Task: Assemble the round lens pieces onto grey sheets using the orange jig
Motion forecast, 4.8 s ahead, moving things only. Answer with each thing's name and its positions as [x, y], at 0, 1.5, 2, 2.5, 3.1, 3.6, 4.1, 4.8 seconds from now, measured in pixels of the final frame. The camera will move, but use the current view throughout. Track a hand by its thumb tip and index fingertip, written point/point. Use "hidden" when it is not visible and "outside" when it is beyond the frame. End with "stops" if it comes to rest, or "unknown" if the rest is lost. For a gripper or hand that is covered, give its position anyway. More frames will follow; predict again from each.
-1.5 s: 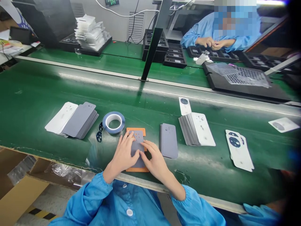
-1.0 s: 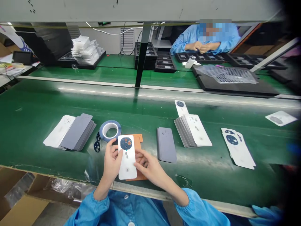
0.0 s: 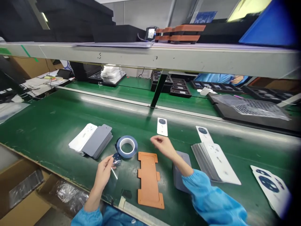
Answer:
grey sheet with white face: [182, 173] [182, 173] [182, 173] [182, 173] [182, 173] [182, 173] [180, 170] [148, 178]
round black lens piece: [116, 159] [147, 164] stops
left hand: [114, 158]/[116, 156] [140, 164]/[139, 163] [142, 163]/[139, 163] [142, 163]/[139, 163] [143, 162]/[139, 163] [140, 165]/[139, 164] [138, 179]/[141, 169] [142, 183]/[140, 165]

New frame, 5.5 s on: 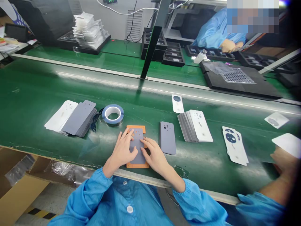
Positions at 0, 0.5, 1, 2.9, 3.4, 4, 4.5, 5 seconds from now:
grey sheet with white face: [137, 148] [126, 146] [134, 147] [147, 102] [153, 95] [151, 97] stops
left hand: [134, 148]/[136, 134] [127, 137]/[124, 133] [133, 139]/[133, 133] [98, 134]/[95, 131] [97, 139]/[97, 135] [102, 138]/[104, 135] [101, 140]/[102, 135] [104, 139]/[105, 134]
right hand: [143, 148]/[140, 141] [140, 152]/[136, 145] [143, 143]/[143, 138] [150, 103]/[151, 105] [151, 96]/[152, 99] [109, 132]/[107, 129] [103, 135]/[102, 133] [104, 131]/[103, 131]

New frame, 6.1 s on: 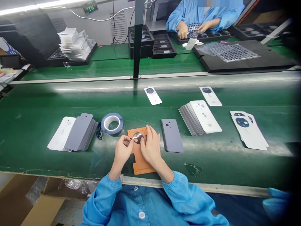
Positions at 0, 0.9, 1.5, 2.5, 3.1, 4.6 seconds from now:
right hand: [144, 138]/[147, 125] [140, 138]/[138, 134] [142, 135]/[140, 131] [142, 134]/[143, 129] [145, 137]/[144, 128] [171, 127]/[170, 119]

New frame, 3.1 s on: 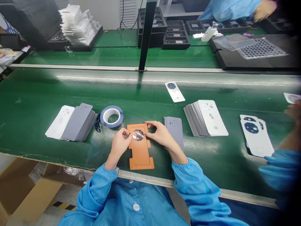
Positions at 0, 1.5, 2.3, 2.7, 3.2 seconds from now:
grey sheet with white face: [174, 131] [174, 136] [132, 151] [136, 151] [138, 150]
left hand: [131, 135]/[128, 136] [129, 136]/[127, 137] [133, 151]/[128, 133] [134, 152]/[138, 138] [135, 149]/[138, 137]
right hand: [145, 133]/[145, 124] [173, 125]/[173, 116] [139, 133]/[134, 130] [143, 139]/[136, 133] [146, 147]/[141, 140]

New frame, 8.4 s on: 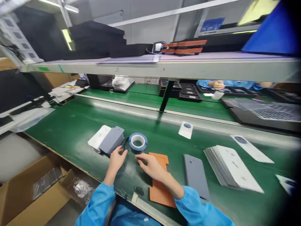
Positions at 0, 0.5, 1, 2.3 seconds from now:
round black lens piece: hidden hidden [128, 163] [159, 163]

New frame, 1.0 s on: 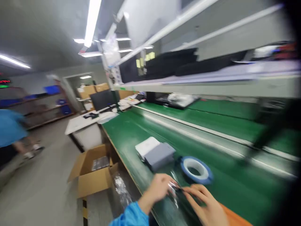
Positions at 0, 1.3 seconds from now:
round black lens piece: [176, 188] outside
left hand: [173, 178]/[175, 186] [220, 218]/[212, 213]

